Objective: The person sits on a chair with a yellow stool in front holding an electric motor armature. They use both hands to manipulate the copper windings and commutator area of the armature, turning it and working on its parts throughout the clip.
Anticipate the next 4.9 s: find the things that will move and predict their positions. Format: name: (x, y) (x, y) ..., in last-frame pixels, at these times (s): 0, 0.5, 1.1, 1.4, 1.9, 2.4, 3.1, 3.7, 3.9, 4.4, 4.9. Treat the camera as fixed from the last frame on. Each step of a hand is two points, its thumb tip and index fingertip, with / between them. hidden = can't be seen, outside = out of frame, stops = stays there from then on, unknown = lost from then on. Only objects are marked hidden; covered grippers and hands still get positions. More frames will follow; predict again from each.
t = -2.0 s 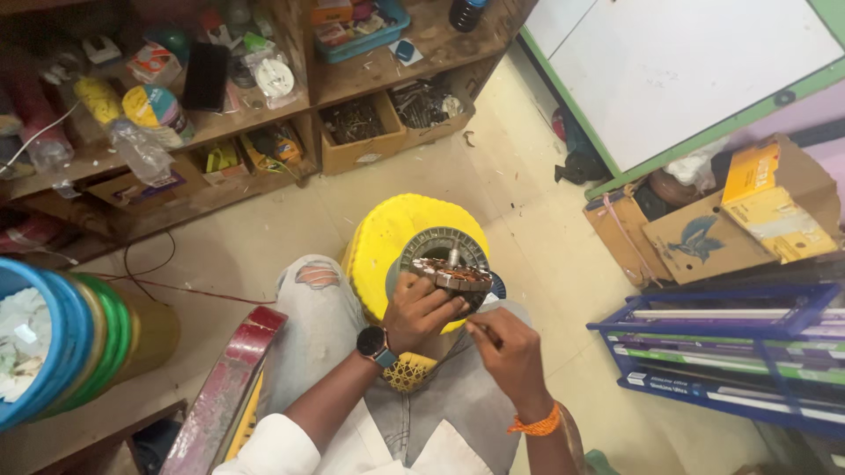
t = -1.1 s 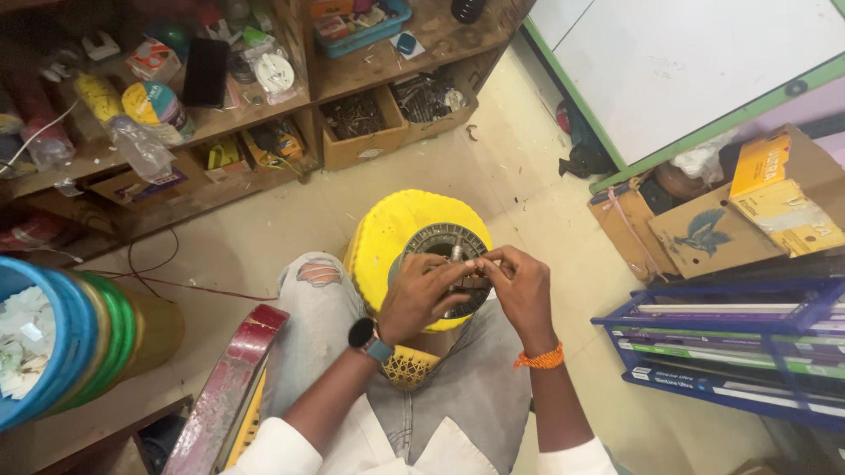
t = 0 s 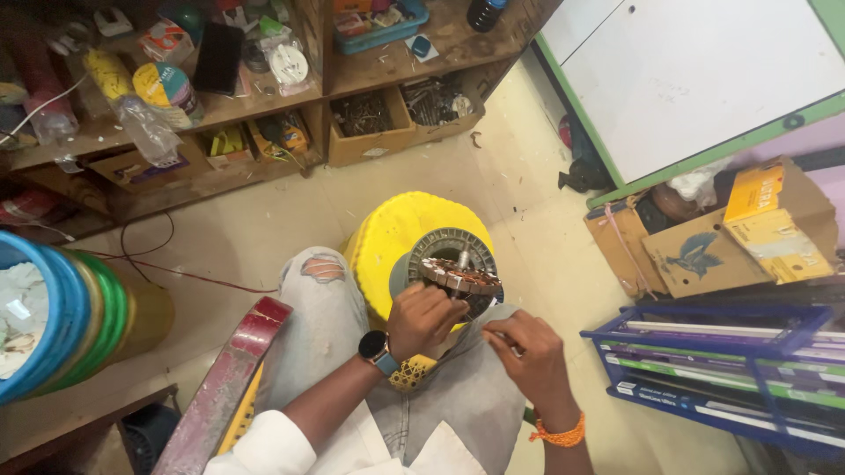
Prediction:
thin copper wire: (481, 330) (470, 254) (483, 298) (479, 302) (464, 331) (467, 254) (490, 291) (461, 325) (489, 316) (464, 250) (497, 265)
left hand: (465, 308)/(455, 308) (459, 292)/(449, 299) (460, 297)/(468, 274) (461, 298)/(474, 276) (451, 312)/(462, 303) (450, 292)/(443, 296) (456, 297)/(466, 273) (455, 315)/(469, 308) (460, 309)/(456, 303) (462, 281)/(460, 286) (462, 301)/(460, 286)
right hand: (486, 333)/(491, 329) (472, 254)/(476, 250) (489, 300)/(492, 298) (483, 306)/(486, 301) (468, 331)/(474, 328) (473, 256)/(475, 253) (495, 295)/(495, 292) (462, 331)/(466, 325) (495, 319)/(500, 314) (466, 251)/(468, 247) (503, 266)/(506, 264)

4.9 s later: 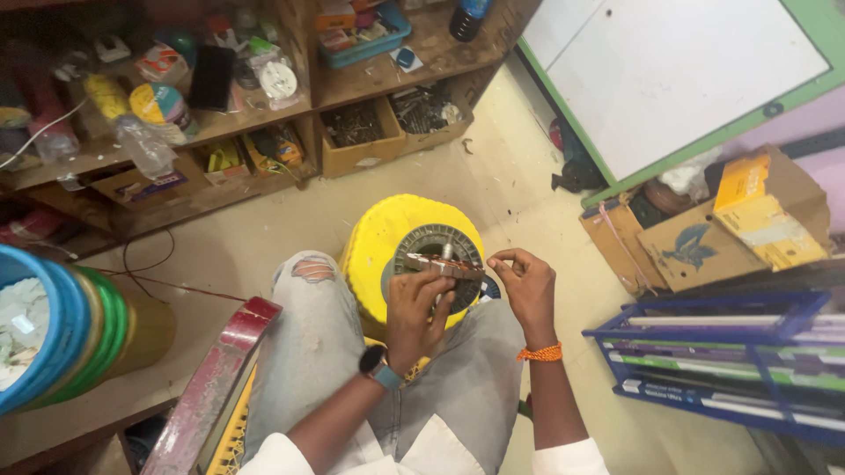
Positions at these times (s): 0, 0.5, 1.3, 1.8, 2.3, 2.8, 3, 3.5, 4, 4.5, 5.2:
thin copper wire: (487, 261) (473, 304) (458, 327) (451, 265) (475, 261) (476, 289) (465, 297) (459, 321) (450, 263) (451, 257) (488, 274)
left hand: (452, 295)/(448, 280) (450, 291)/(450, 254) (446, 303)/(459, 296) (446, 288)/(441, 291) (443, 287)/(433, 290) (451, 294)/(454, 267) (449, 294)/(451, 267) (449, 304)/(453, 296) (438, 289)/(429, 297) (440, 289)/(431, 295) (453, 296)/(454, 270)
right hand: (493, 262)/(496, 260) (478, 306)/(479, 302) (463, 329)/(466, 325) (455, 266)/(459, 261) (478, 260)/(481, 257) (480, 292)/(481, 288) (468, 300)/(472, 293) (462, 322)/(464, 317) (454, 261)/(454, 254) (452, 255)/(453, 253) (494, 275)/(494, 273)

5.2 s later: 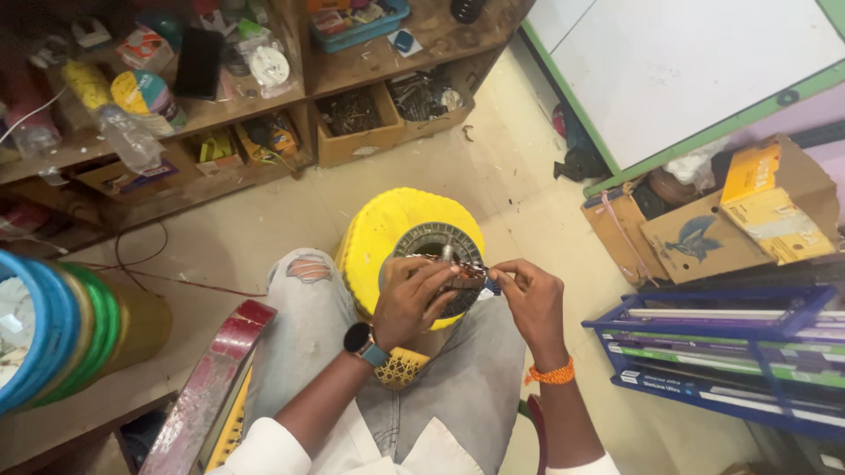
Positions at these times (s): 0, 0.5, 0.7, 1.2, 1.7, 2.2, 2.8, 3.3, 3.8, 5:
thin copper wire: (488, 272) (473, 307) (464, 305) (460, 306) (454, 306) (455, 326) (458, 249) (490, 270) (467, 299) (459, 318)
left hand: (452, 295)/(454, 269) (447, 289)/(454, 268) (447, 291)/(452, 269) (450, 289)/(455, 262) (441, 289)/(461, 280) (441, 291)/(430, 294) (447, 287)/(436, 292) (454, 296)/(459, 261) (456, 293)/(464, 275) (451, 300)/(446, 294)
right hand: (495, 273)/(495, 270) (476, 308)/(481, 304) (468, 308)/(471, 302) (465, 306)/(468, 302) (456, 311)/(458, 306) (458, 329)/(463, 323) (462, 247)/(461, 245) (494, 271)/(494, 269) (469, 301)/(472, 299) (463, 318)/(467, 314)

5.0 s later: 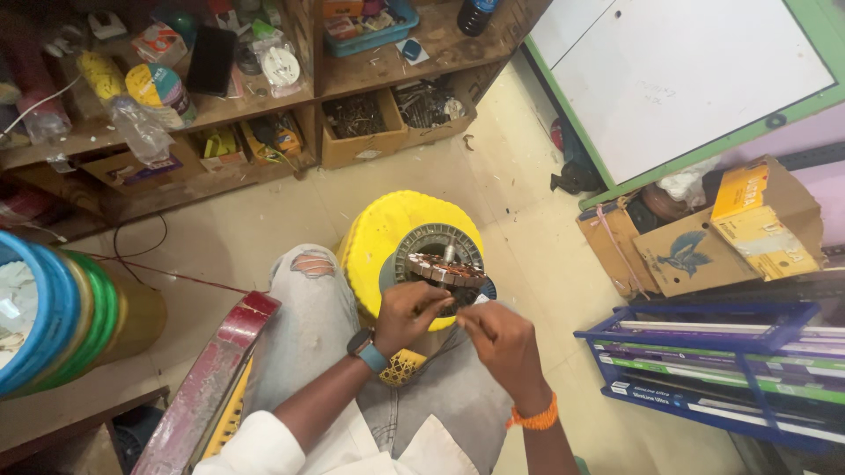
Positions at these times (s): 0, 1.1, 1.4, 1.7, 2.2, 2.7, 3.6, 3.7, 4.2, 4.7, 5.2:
thin copper wire: (458, 318) (469, 286) (464, 297) (464, 304) (463, 300) (452, 306) (476, 279) (470, 265) (477, 258) (467, 292) (445, 329)
left hand: (450, 301)/(445, 295) (452, 296)/(457, 252) (450, 298)/(458, 271) (444, 299)/(470, 292) (444, 290)/(465, 276) (443, 297)/(461, 285) (451, 293)/(445, 294) (449, 290)/(444, 293) (456, 298)/(450, 281) (451, 293)/(455, 272) (449, 310)/(458, 301)
right hand: (462, 318)/(466, 314) (474, 287)/(480, 285) (468, 298)/(474, 298) (468, 299)/(470, 298) (466, 299)/(468, 296) (454, 306)/(457, 304) (483, 280)/(484, 275) (475, 264)/(476, 259) (479, 257)/(481, 254) (471, 295)/(475, 291) (449, 330)/(455, 325)

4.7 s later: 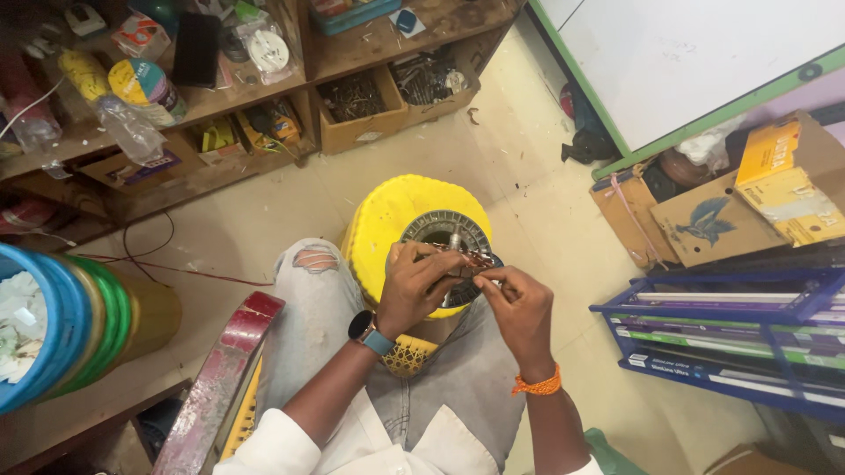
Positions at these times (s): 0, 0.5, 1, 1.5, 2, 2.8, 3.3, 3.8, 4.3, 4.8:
thin copper wire: (475, 278) (454, 318) (494, 245) (481, 216) (521, 251) (459, 326) (457, 262) (480, 246) (474, 282) (465, 322)
left hand: (459, 280)/(462, 260) (458, 297)/(467, 289) (454, 279)/(449, 277) (455, 269)/(449, 276) (458, 279)/(467, 242) (457, 293)/(473, 283) (451, 283)/(445, 283) (458, 285)/(456, 265) (457, 279)/(465, 263) (463, 293)/(458, 287)
right hand: (480, 281)/(484, 277) (459, 319)/(465, 313) (499, 245)/(501, 246) (484, 215)/(488, 217) (527, 251)/(529, 252) (461, 326)/(466, 323) (466, 265)/(468, 258) (484, 246)/(486, 243) (478, 284)/(482, 280) (468, 324)/(474, 320)

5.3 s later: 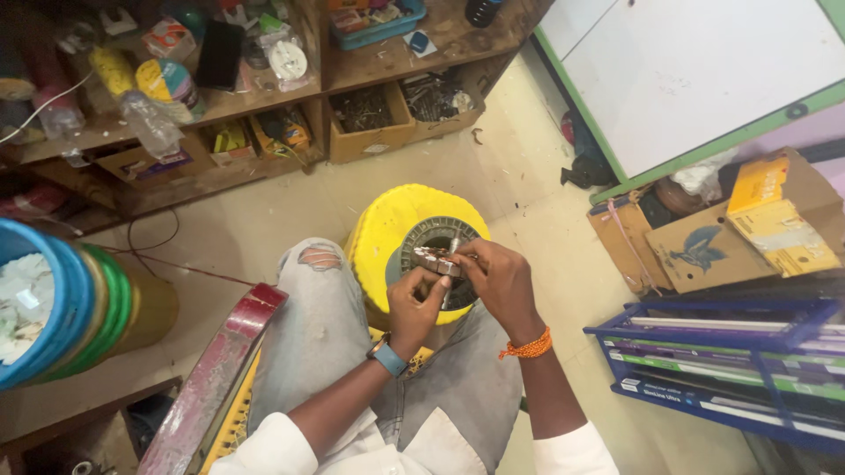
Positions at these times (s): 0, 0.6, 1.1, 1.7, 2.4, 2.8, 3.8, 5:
motor armature with copper windings: (440, 261) (454, 266) (457, 268) (450, 265) (444, 264) (445, 265) (456, 267) (455, 263)
thin copper wire: (453, 256) (478, 257) (465, 297) (467, 311) (468, 275) (457, 253) (463, 301) (488, 255)
left hand: (447, 278)/(438, 286) (457, 290)/(457, 261) (452, 284)/(459, 268) (463, 293)/(453, 294) (453, 285)/(446, 288) (452, 286)/(446, 291) (455, 292)/(468, 278) (448, 287)/(449, 276)
right hand: (457, 257)/(461, 252) (481, 255)/(482, 251) (468, 297)/(471, 290) (470, 316)/(475, 307) (475, 275)/(477, 269) (463, 251)/(463, 247) (466, 300)/(469, 297) (491, 256)/(494, 251)

